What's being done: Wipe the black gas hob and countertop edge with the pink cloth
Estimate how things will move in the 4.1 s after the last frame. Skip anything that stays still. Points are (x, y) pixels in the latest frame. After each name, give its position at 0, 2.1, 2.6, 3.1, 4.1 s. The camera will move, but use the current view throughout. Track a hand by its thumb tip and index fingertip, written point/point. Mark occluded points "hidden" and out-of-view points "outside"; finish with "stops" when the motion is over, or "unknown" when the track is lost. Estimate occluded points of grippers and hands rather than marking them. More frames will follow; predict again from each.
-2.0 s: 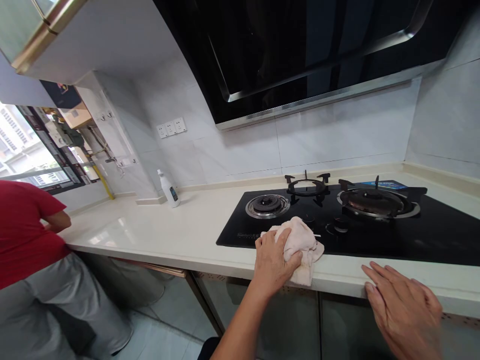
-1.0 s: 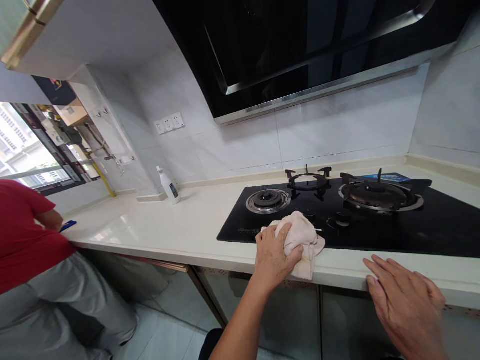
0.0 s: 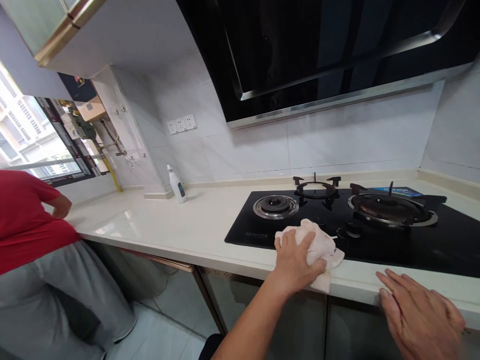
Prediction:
pink cloth: (318, 249) (335, 273) (246, 259) (260, 259) (311, 268)
left hand: (323, 264)/(313, 234) (327, 294)/(322, 260) (232, 273)/(237, 246) (251, 276)/(254, 250) (282, 247)/(285, 238)
right hand: (384, 291)/(380, 269) (381, 296)/(377, 275) (382, 295)/(376, 273) (380, 295)/(376, 273) (294, 266)/(292, 250)

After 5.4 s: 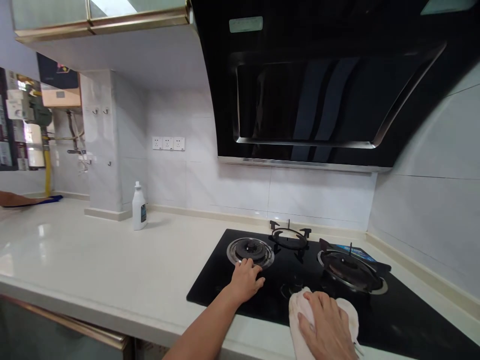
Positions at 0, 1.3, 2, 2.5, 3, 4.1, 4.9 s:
pink cloth: (319, 320) (270, 290) (268, 281) (267, 288) (272, 286) (286, 278) (274, 282)
left hand: (264, 279)/(261, 273) (250, 267)/(252, 266) (252, 265)/(253, 265) (250, 261)/(250, 263) (251, 265)/(253, 267) (253, 264)/(255, 269) (254, 262)/(256, 268)
right hand: (306, 316)/(304, 300) (254, 270)/(261, 262) (252, 263)/(258, 255) (249, 270)/(252, 262) (256, 269)/(259, 259) (280, 263)/(284, 256) (257, 277)/(259, 269)

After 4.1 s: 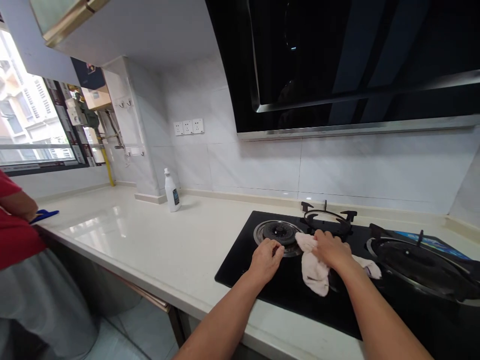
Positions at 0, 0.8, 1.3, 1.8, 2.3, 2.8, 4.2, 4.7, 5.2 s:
pink cloth: (321, 264) (305, 269) (330, 256) (310, 268) (319, 262) (315, 264) (296, 272) stops
left hand: (281, 248)/(283, 253) (281, 247)/(284, 253) (281, 247)/(283, 252) (282, 247)/(284, 251) (283, 250)/(284, 254) (284, 250)/(285, 254) (272, 254)/(276, 248) (280, 254)/(280, 247) (275, 253)/(282, 247)
right hand: (313, 248)/(318, 240) (285, 262)/(288, 253) (321, 245)/(330, 239) (293, 263)/(291, 249) (312, 252)/(316, 243) (302, 250)/(305, 241) (284, 247)/(290, 243) (283, 254)/(288, 247) (287, 255)/(292, 248)

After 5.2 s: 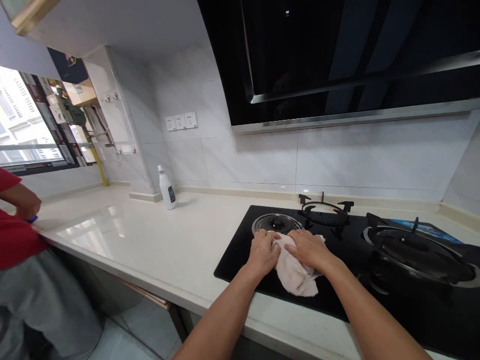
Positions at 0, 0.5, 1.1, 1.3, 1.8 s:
left hand: (273, 246)/(279, 240) (278, 247)/(282, 239) (280, 250)/(284, 243) stops
right hand: (285, 248)/(290, 240) (292, 245)/(297, 238) stops

